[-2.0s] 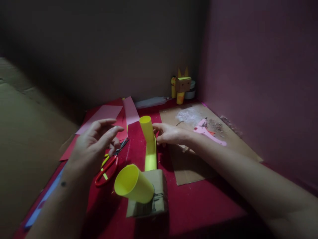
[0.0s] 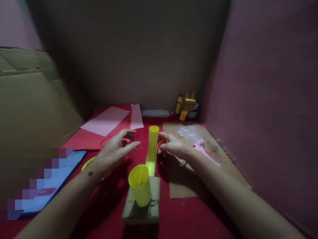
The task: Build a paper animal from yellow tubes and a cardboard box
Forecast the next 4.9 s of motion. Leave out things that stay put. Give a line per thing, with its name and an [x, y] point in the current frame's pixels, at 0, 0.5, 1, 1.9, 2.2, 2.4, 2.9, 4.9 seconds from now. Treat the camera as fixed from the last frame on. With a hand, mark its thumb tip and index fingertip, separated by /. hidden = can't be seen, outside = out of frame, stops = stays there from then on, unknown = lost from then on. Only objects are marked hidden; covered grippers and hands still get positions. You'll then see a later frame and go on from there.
paper animal of yellow tubes with a plain cardboard box head: [145, 183] [146, 185] [143, 178] [147, 128] [155, 126] [159, 120] [158, 119] [151, 141]
left hand: [141, 140]/[137, 133] [131, 225]/[140, 172] [137, 212]/[140, 172] [149, 155]/[141, 134] [140, 146]/[137, 128] [124, 133]/[121, 119] [118, 125]/[113, 115] [137, 143]/[140, 135]
right hand: [161, 151]/[151, 141] [163, 150]/[153, 139] [162, 151]/[155, 138] [166, 137]/[148, 138] [168, 131]/[153, 132] [171, 127]/[160, 126] [167, 126]/[164, 114] [137, 156]/[150, 129]

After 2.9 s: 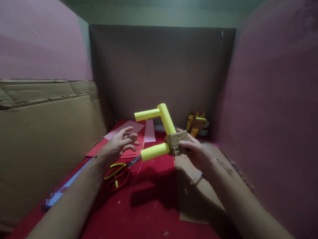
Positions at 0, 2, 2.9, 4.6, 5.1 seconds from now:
paper animal of yellow tubes with a plain cardboard box head: [171, 135] [165, 155] [164, 157] [167, 157] [162, 159]
left hand: [138, 138]/[134, 129] [151, 155]/[153, 148] [153, 155]/[155, 149] [155, 154]/[157, 150] [149, 143]/[150, 144]
right hand: [180, 142]/[176, 130] [153, 167]/[164, 143] [163, 174]/[161, 144] [164, 178]/[168, 141] [166, 178]/[169, 142]

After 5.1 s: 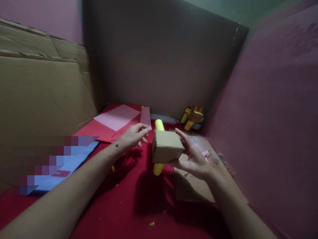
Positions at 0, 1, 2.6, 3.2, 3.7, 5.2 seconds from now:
left hand: [151, 129]/[150, 131] [149, 139]/[149, 135] unknown
right hand: [170, 163]/[175, 130] [173, 158]/[181, 127] [189, 136]/[191, 139] [192, 135]/[190, 137] [184, 137]/[188, 143] [182, 141]/[184, 143]

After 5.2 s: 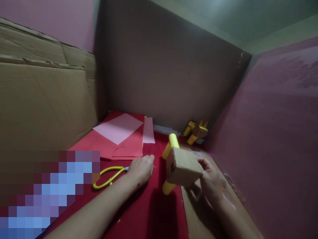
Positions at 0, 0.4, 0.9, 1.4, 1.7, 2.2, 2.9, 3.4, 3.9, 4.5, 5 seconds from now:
red paper sheet: [108, 147] [108, 147] [108, 147] [108, 147] [108, 147] [108, 147] [108, 147] [108, 147] [108, 147] [110, 145] [113, 140]
left hand: [151, 163]/[151, 164] [151, 163]/[151, 164] [151, 164]/[151, 164] [151, 164]/[151, 164] [151, 164]/[151, 165] [152, 164]/[150, 165] [152, 165]/[152, 163] [148, 154]/[149, 155] [121, 138]/[122, 135] [132, 157]/[134, 156] [123, 146]/[124, 143]
right hand: [193, 162]/[195, 163] [191, 164]/[197, 167] [192, 163]/[193, 162] [192, 164]/[196, 167] [195, 162]/[193, 165] [204, 157]/[201, 170] [243, 150]/[238, 156] [228, 159]/[227, 157] [218, 164]/[216, 162] [234, 166]/[234, 163] [126, 219]/[116, 199]

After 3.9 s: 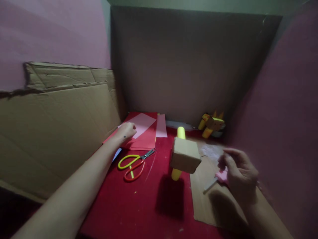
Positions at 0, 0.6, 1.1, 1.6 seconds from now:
red paper sheet: [142, 141] [127, 138] [130, 134] [124, 134]
left hand: [136, 133]/[137, 131] [145, 148]/[147, 147] [138, 139]/[139, 137] [139, 139]/[138, 135]
right hand: [223, 154]/[222, 152] [238, 154]/[238, 152] [135, 188]/[128, 173] [152, 131]/[155, 132]

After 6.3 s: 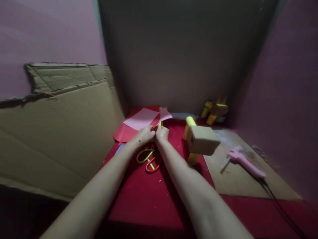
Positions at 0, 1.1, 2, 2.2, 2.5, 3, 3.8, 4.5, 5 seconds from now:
paper animal of yellow tubes with a plain cardboard box head: [201, 139] [201, 139] [201, 139] [201, 139] [201, 139] [201, 139] [199, 138] [196, 126] [195, 120]
yellow paper sheet: [160, 125] [152, 120] [145, 139] [140, 151] [148, 152] [152, 176] [159, 183] stops
yellow paper sheet: hidden [138, 110] [139, 126] [138, 127] [142, 114] [143, 118] [146, 124] stops
red paper sheet: [130, 133] [120, 131] stops
pink paper sheet: [141, 118] hidden [129, 121] stops
narrow pink paper strip: [165, 114] hidden hidden [170, 131] stops
left hand: [154, 133]/[155, 131] [130, 121]/[141, 122] [131, 119]/[133, 116] [130, 120]/[132, 118] [134, 98]/[134, 98] unknown
right hand: [157, 121]/[158, 120] [166, 93]/[165, 100] [151, 137]/[152, 146] [153, 153]/[153, 161] [172, 164]/[163, 169] [179, 189]/[175, 189] [189, 157]/[192, 157] unknown

